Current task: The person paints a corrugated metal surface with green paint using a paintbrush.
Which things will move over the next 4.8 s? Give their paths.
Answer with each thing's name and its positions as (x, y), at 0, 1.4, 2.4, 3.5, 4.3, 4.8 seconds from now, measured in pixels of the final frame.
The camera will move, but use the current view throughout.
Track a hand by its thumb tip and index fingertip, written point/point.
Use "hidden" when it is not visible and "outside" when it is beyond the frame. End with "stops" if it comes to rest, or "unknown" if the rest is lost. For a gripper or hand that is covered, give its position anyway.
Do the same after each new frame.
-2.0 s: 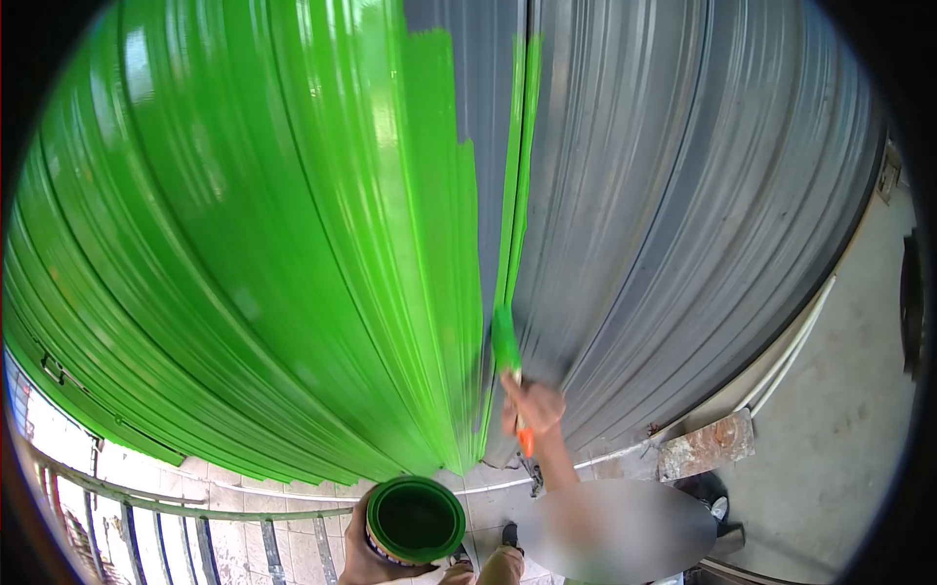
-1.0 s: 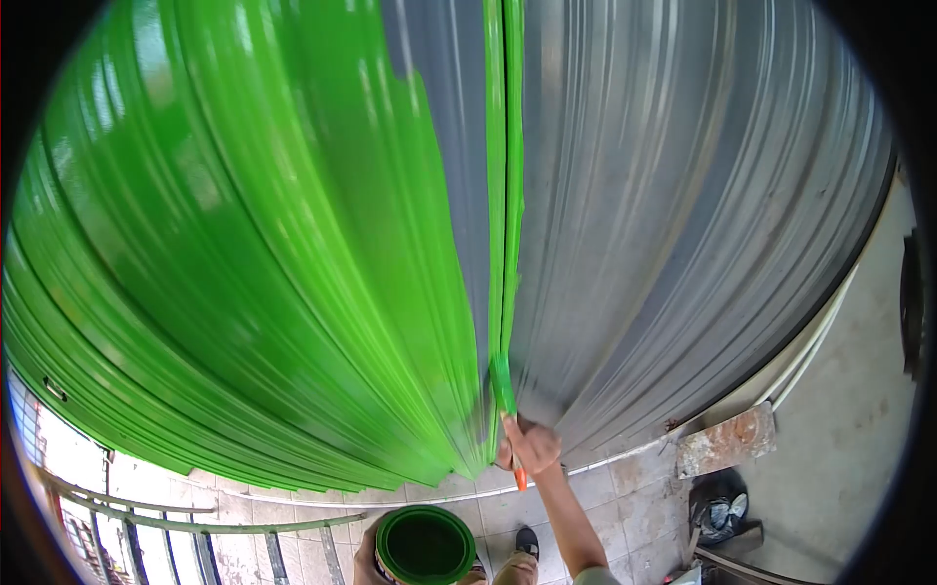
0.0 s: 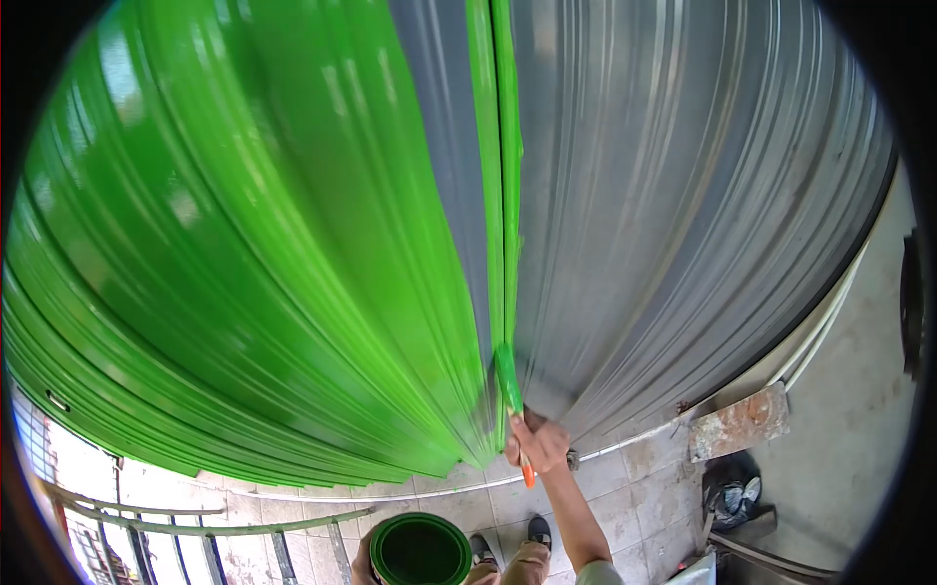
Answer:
open can of green paint: (419, 551) outside outside (395, 543) (460, 544) hidden
paintbrush with orange-tipped handle: (515, 414) hidden outside (554, 493) (519, 440) (518, 460)
left hand: outside/(387, 526) outside outside outside/(333, 517) (497, 571)/(426, 537) unknown

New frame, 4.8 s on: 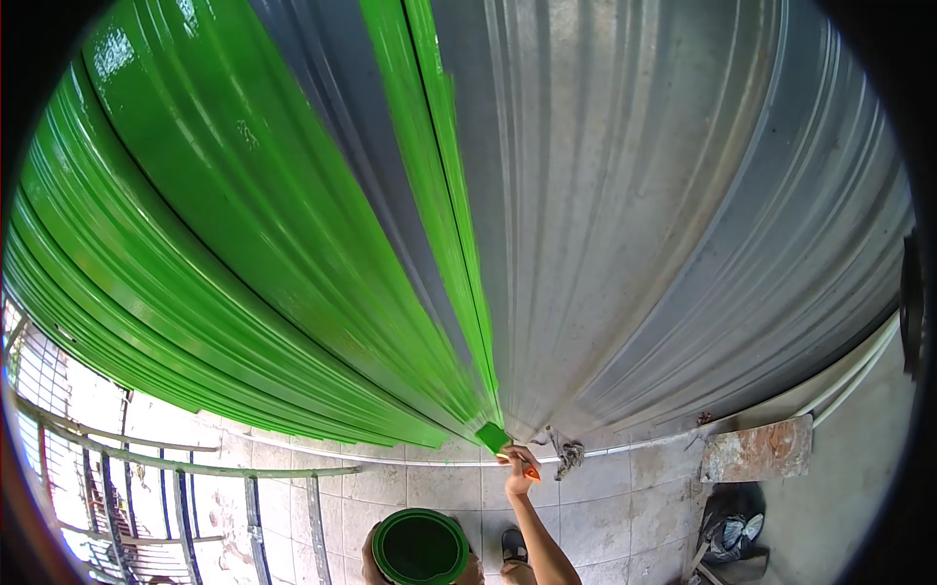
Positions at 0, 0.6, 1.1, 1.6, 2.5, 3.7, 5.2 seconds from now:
paintbrush with orange-tipped handle: (509, 450) (515, 431) (518, 417) (515, 437) (494, 436) hidden hidden
right hand: (511, 453)/(506, 450) (519, 441)/(511, 434) (527, 426)/(516, 419) (519, 434)/(512, 434) (499, 426)/(492, 431) unknown

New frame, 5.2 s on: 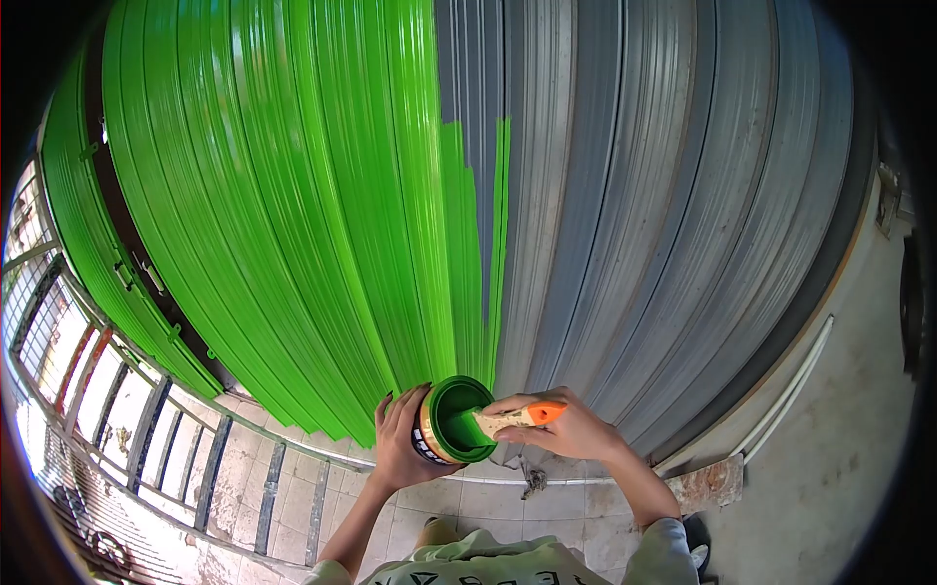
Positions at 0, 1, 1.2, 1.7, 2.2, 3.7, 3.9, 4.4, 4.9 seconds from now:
open can of green paint: (455, 420) (429, 393) (435, 393) (430, 373) (403, 382) (391, 391) (388, 390) (381, 387) (374, 386)
paintbrush with orange-tipped handle: (501, 421) (476, 410) (478, 412) (517, 371) (517, 301) (518, 267) (520, 246) (511, 225) (507, 332)
left hand: (463, 459)/(428, 389) (434, 432)/(406, 365) (437, 431)/(415, 365) (433, 407)/(409, 352) (413, 417)/(389, 362) (402, 433)/(379, 373) (399, 432)/(375, 372) (391, 427)/(366, 367) (383, 428)/(359, 366)
right hand: (500, 437)/(489, 408) (487, 432)/(484, 408) (490, 436)/(481, 416) (522, 380)/(518, 374) (522, 309)/(516, 301) (523, 260)/(513, 263) (529, 248)/(522, 246) (519, 217)/(510, 222) (514, 329)/(508, 330)

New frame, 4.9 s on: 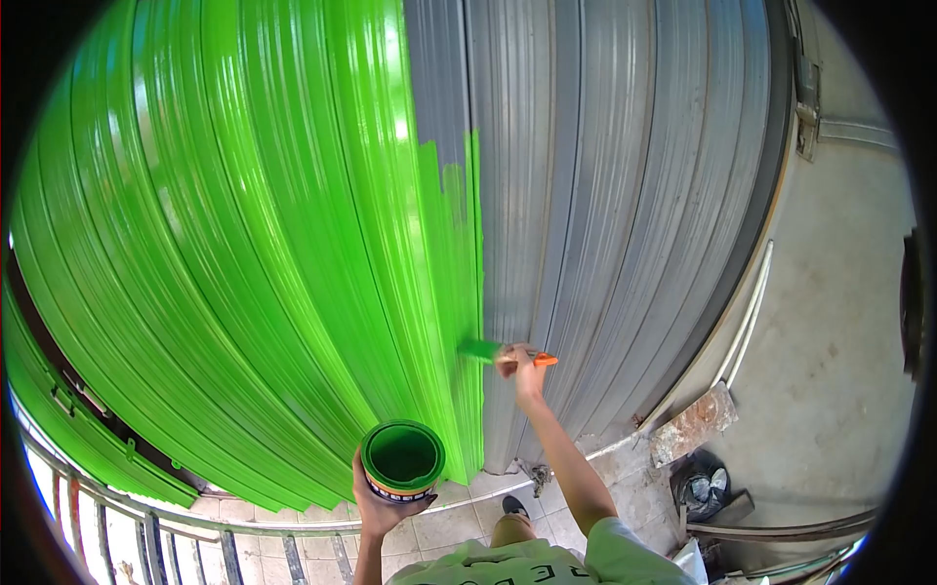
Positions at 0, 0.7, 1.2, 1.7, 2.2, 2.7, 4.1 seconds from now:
open can of green paint: (401, 461) (426, 442) (427, 444) (414, 430) (428, 430) (450, 380) (454, 430)
paintbrush with orange-tipped handle: (505, 354) (452, 439) (452, 439) (463, 416) (469, 413) (546, 271) (505, 220)
left hand: (432, 500)/(374, 445) (431, 467)/(389, 409) (435, 470)/(389, 409) (431, 470)/(374, 405) (447, 470)/(395, 407) (478, 422)/(404, 361) (490, 463)/(414, 415)
right hand: (512, 349)/(505, 352) (429, 437)/(448, 441) (430, 440)/(451, 444) (467, 415)/(461, 403) (479, 423)/(461, 418) (563, 267)/(547, 271) (512, 224)/(503, 223)

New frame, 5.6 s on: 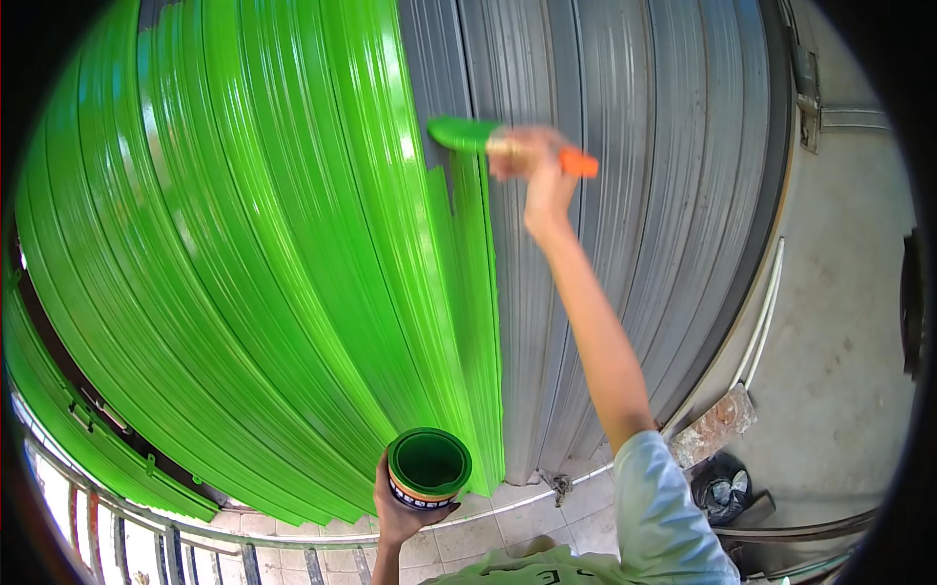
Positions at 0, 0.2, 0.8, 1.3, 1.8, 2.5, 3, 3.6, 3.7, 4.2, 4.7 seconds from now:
open can of green paint: (427, 468) (427, 470) (426, 469) (420, 471) (416, 478) (416, 478) (421, 449) (371, 408) (373, 413) (385, 437) (428, 432)
paintbrush with orange-tipped handle: (507, 146) (514, 290) (493, 98) (481, 99) (501, 216) (472, 149) (473, 9) (465, 35) (561, 0) (519, 286) (475, 426)
left hand: (455, 505)/(395, 449) (453, 508)/(395, 450) (453, 508)/(397, 449) (446, 508)/(393, 453) (444, 516)/(387, 458) (444, 516)/(386, 460) (450, 499)/(392, 425) (404, 483)/(366, 388) (401, 488)/(366, 392) (410, 502)/(370, 405) (437, 470)/(380, 389)
right hand: (521, 137)/(509, 142) (524, 278)/(515, 287) (500, 84)/(488, 94) (489, 74)/(481, 88) (509, 191)/(501, 208) (479, 142)/(459, 145) (484, 4)/outside (479, 17)/(467, 19) outside (531, 276)/(513, 273) (442, 406)/(481, 425)

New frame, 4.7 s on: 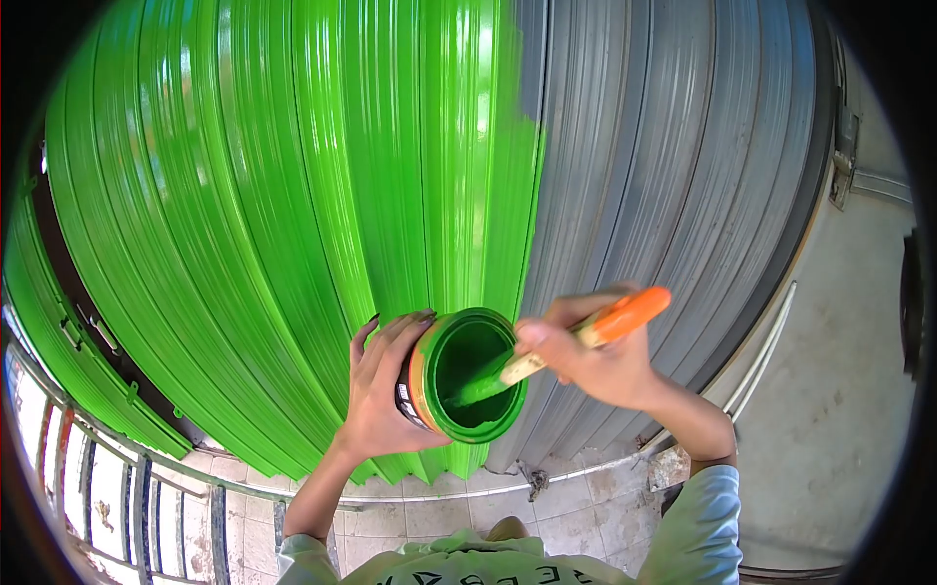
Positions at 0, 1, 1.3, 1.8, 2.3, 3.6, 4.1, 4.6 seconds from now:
open can of green paint: (463, 376) (460, 389) (458, 372) (462, 327) (501, 287) hidden (493, 291) (472, 298)
paintbrush with orange-tipped handle: (536, 360) (523, 369) (509, 351) (543, 309) (607, 256) (579, 174) outside (586, 66)
left hand: (459, 421)/(427, 322) (460, 436)/(427, 337) (467, 433)/(428, 328) (479, 393)/(418, 284) (533, 339)/(464, 244) unknown
right hand: (511, 333)/(537, 362) (513, 359)/(510, 358) (522, 372)/(496, 341) (579, 307)/(549, 297) (637, 265)/(606, 257) (590, 168)/(577, 176) outside (599, 49)/(582, 58)

